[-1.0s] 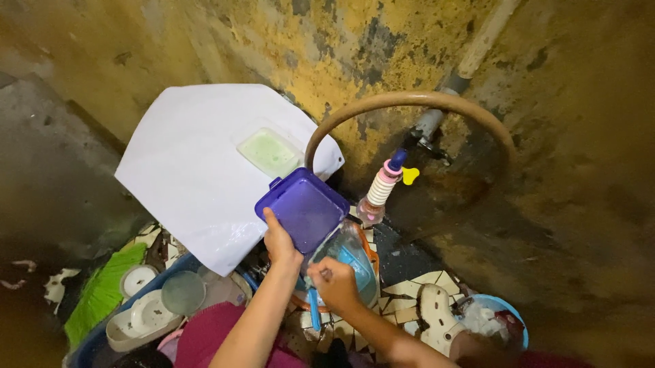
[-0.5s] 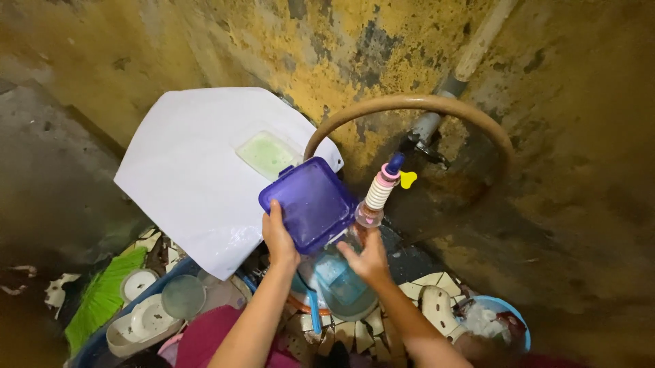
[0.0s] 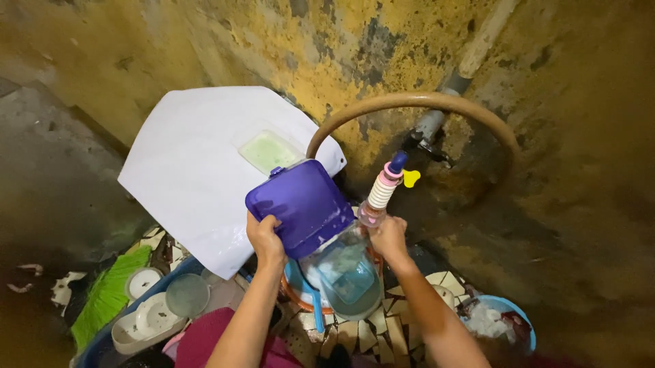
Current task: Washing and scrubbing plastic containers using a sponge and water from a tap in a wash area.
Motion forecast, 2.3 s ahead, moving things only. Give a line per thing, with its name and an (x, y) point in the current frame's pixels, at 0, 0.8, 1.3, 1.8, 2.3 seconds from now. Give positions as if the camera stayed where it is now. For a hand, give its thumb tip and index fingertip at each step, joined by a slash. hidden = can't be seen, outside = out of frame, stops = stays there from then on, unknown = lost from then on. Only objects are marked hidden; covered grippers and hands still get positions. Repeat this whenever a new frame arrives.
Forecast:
purple and clear hinged plastic container: (303, 210) (285, 202) (305, 205) (306, 215) (332, 269)
small pale green sponge: hidden (364, 238) (323, 241) (356, 251) (389, 249)
left hand: (278, 224)/(268, 212) (266, 223)/(250, 203) (289, 230)/(274, 210) (292, 217)/(277, 212) (328, 257)/(311, 262)
right hand: (370, 223)/(377, 230) (370, 239)/(375, 235) (317, 240)/(325, 238) (351, 255)/(357, 249) (386, 244)/(394, 235)

